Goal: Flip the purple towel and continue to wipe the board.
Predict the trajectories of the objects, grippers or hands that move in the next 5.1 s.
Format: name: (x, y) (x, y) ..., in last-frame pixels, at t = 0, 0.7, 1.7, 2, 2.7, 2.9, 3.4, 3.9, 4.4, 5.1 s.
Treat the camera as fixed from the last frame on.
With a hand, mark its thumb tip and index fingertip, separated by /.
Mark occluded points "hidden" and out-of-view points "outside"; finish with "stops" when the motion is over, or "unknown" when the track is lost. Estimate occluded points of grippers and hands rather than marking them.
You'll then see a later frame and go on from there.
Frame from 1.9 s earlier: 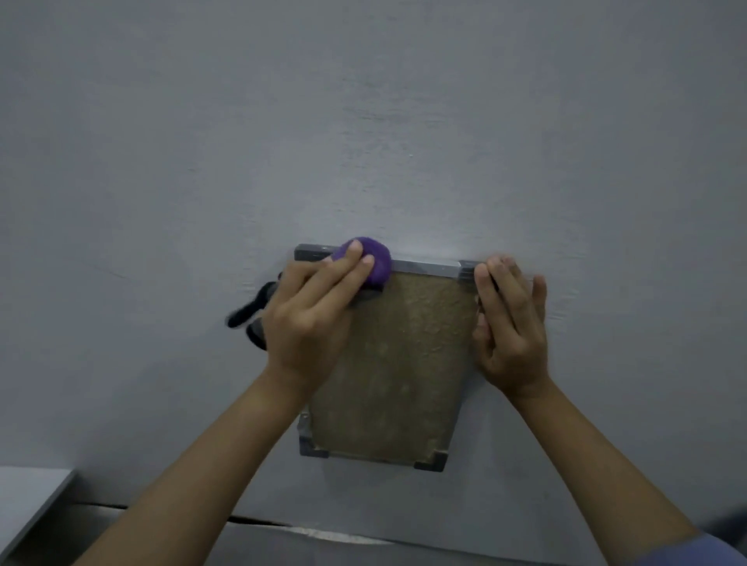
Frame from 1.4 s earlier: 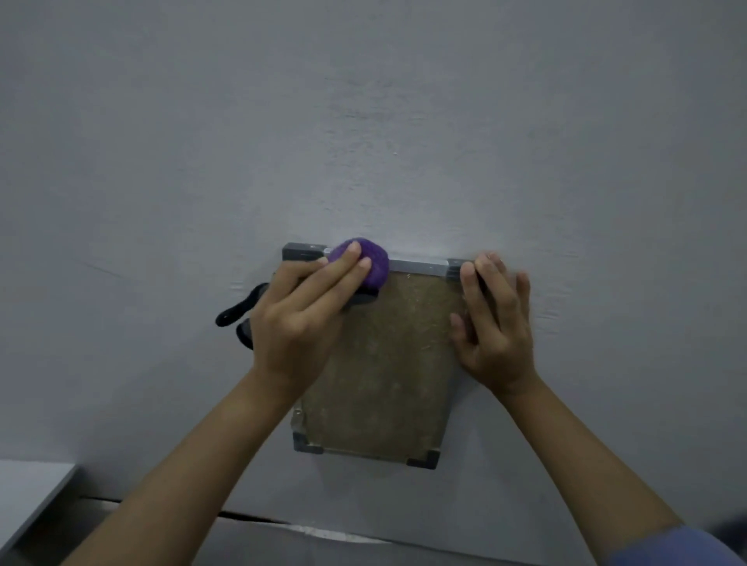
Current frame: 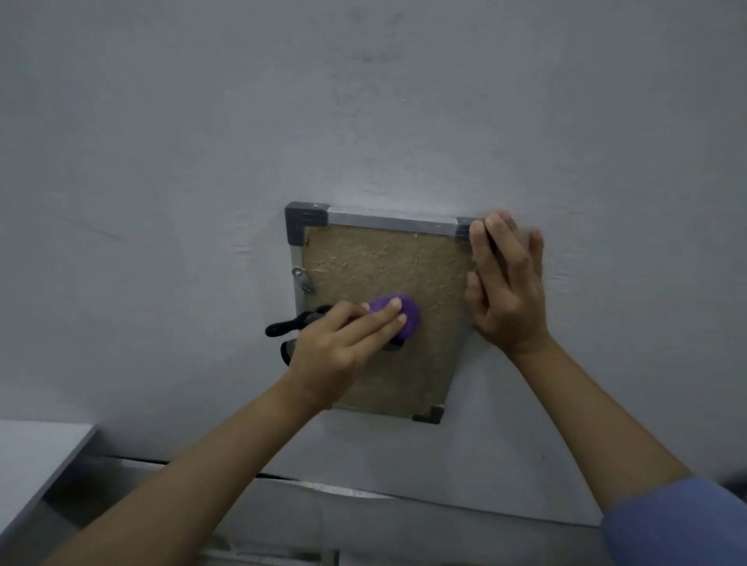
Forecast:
purple towel with black trim: (379, 321) (395, 322) (426, 277) (416, 363) (408, 351) (403, 396) (407, 399) (373, 431) (377, 410) (383, 399)
left hand: (376, 324)/(396, 312) (392, 329)/(412, 317) (431, 278)/(449, 263) (416, 373)/(438, 363) (411, 353)/(429, 343) (405, 409)/(424, 397) (419, 404)/(433, 402) (369, 453)/(393, 433) (383, 429)/(401, 418) (383, 409)/(403, 396)

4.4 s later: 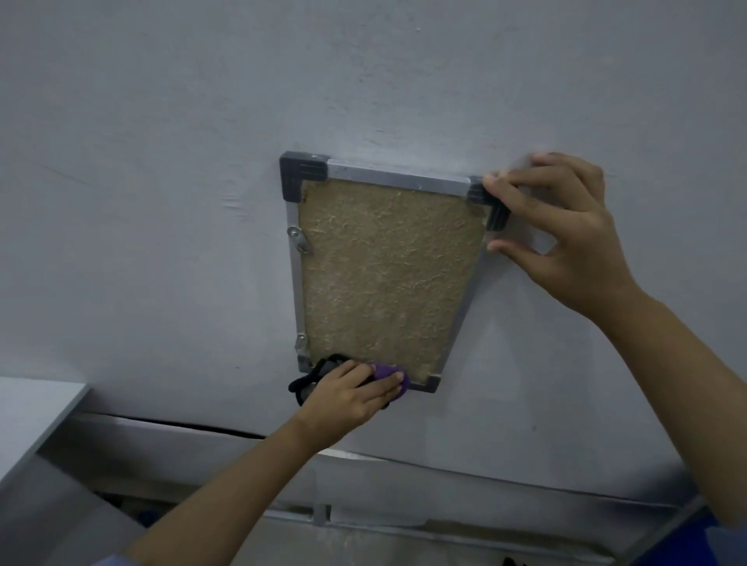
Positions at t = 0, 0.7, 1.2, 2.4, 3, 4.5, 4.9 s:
purple towel with black trim: (373, 379) (380, 369) (305, 375) (333, 387) (320, 350) (319, 356) (312, 205)
left hand: (379, 398)/(398, 388) (380, 379)/(401, 366) (312, 372)/(323, 368) (330, 393)/(344, 386) (310, 365)/(324, 339) (310, 371)/(327, 345) (282, 217)/(297, 177)
right hand: (487, 234)/(492, 173) (489, 235)/(496, 174) (489, 234)/(498, 172) (470, 244)/(495, 171) stops

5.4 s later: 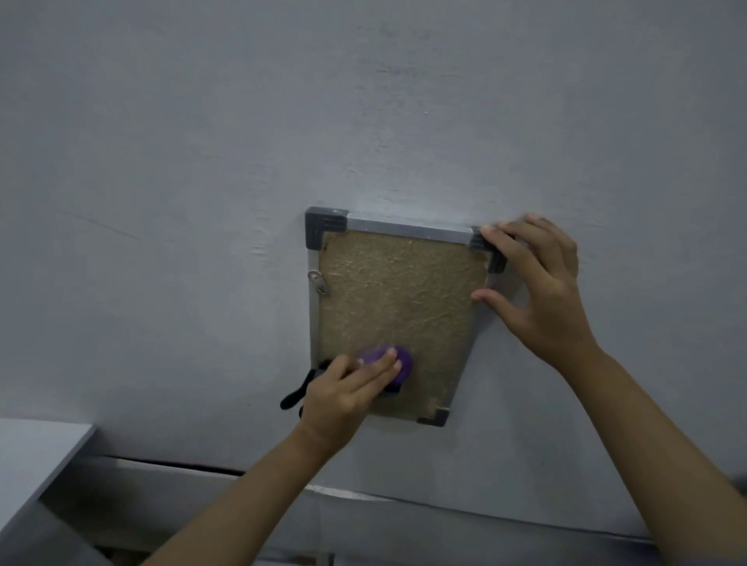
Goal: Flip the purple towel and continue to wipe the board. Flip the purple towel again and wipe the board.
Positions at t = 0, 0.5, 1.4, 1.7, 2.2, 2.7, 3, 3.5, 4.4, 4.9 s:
purple towel with black trim: (377, 370) (384, 303) (417, 312) (407, 396) (435, 328) (416, 412) (450, 311) (414, 421) (387, 478) (419, 504)
left hand: (375, 363)/(392, 357) (364, 304)/(387, 286) (409, 309)/(427, 293) (413, 398)/(432, 392) (438, 329)/(454, 319) (424, 420)/(438, 414) (447, 316)/(472, 307) (404, 446)/(429, 435) (379, 407)/(392, 402) (430, 467)/(409, 407)
right hand: (472, 288)/(490, 226) (473, 289)/(492, 226) (471, 288)/(491, 226) (471, 287)/(490, 227) (472, 288)/(490, 227) (484, 275)/(491, 227) (494, 267)/(487, 224) (490, 269)/(486, 225) (399, 441)/(401, 381) (436, 435)/(424, 417)

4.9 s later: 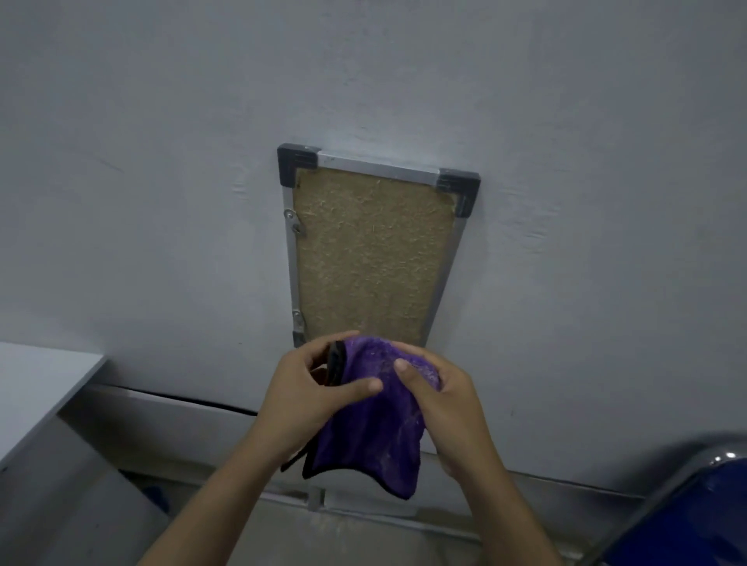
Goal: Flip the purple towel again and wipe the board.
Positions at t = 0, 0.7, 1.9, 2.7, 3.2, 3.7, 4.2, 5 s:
purple towel with black trim: (370, 414) (309, 430) (307, 393) (421, 225) (409, 255) (435, 267) (433, 216) (353, 337)
left hand: (378, 380)/(370, 335) (278, 437)/(334, 380) (338, 373)/(360, 362) (272, 275)/(297, 155) (281, 264)/(300, 155) stops
right hand: (393, 360)/(384, 345) (307, 404)/(314, 394) (317, 395)/(332, 356) (415, 225)/(446, 188) (355, 245)/(399, 206) (452, 242)/(474, 224) (360, 192)/(473, 172) (376, 305)/(366, 308)

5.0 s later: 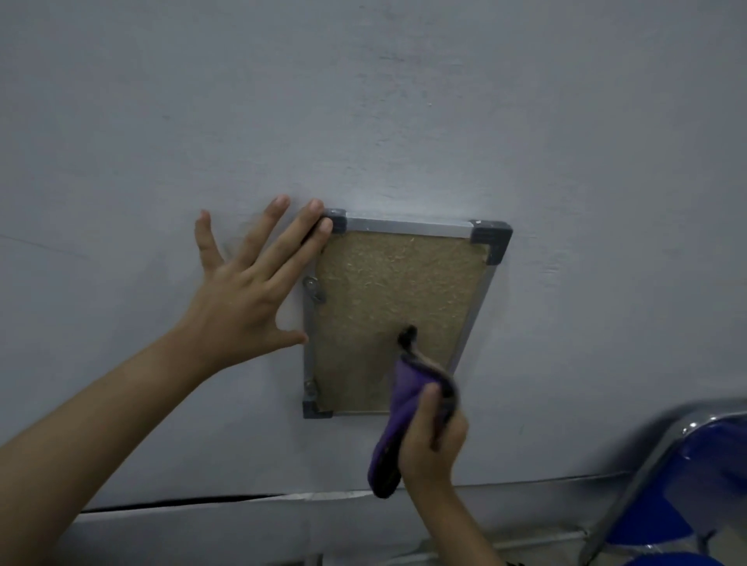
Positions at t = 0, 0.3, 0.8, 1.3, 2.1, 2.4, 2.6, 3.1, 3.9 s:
purple towel with black trim: (409, 408) (493, 326) (393, 304) (369, 376) (470, 432) (471, 297) (451, 296) (408, 395) (487, 430)
left hand: (299, 335)/(318, 216) (296, 335)/(320, 217) (297, 322)/(318, 212) (295, 327)/(317, 213) (307, 338)/(319, 218) (310, 365)/(318, 250) (311, 354)/(316, 247) (313, 360)/(317, 248) (314, 375)/(332, 269)
right hand: (432, 370)/(408, 371) (543, 303)/(512, 282) (348, 313)/(345, 288) (340, 383)/(334, 384) (537, 398)/(510, 398) (443, 291)/(451, 252) (392, 305)/(403, 267) (380, 408)/(358, 384) (532, 381)/(493, 400)

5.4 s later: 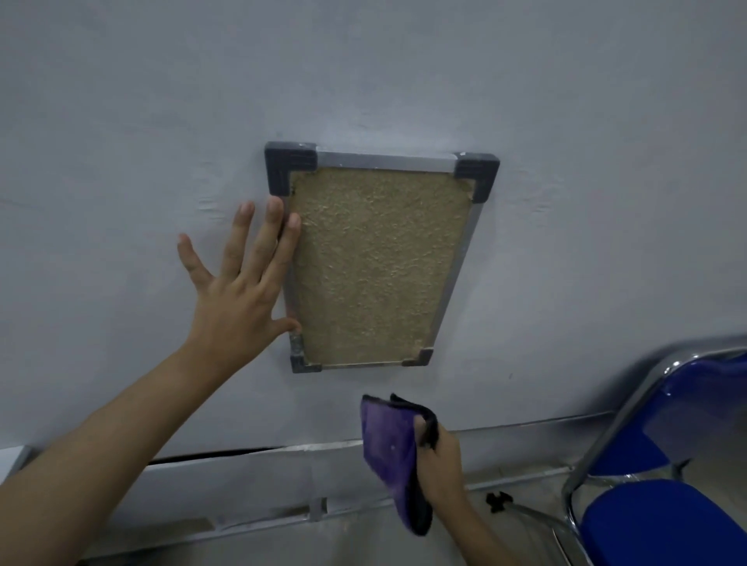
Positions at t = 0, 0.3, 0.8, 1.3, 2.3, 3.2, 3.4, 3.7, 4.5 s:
purple towel with black trim: (394, 455) (462, 382) (487, 199) (368, 245) (347, 332) (396, 434) (468, 322) (382, 248) (364, 389)
left hand: (293, 328)/(289, 213) (272, 281)/(276, 189) (275, 263)/(271, 131) (274, 261)/(270, 133) (303, 246)/(271, 131) (292, 269)/(267, 134) (286, 286)/(275, 150) stops
right hand: (409, 417)/(398, 418) (532, 331)/(495, 344) (440, 186)/(473, 155) (403, 219)/(367, 221) (312, 355)/(301, 325) (441, 374)/(408, 375) (546, 279)/(509, 271) (336, 259)/(346, 214) (334, 403)/(330, 375)

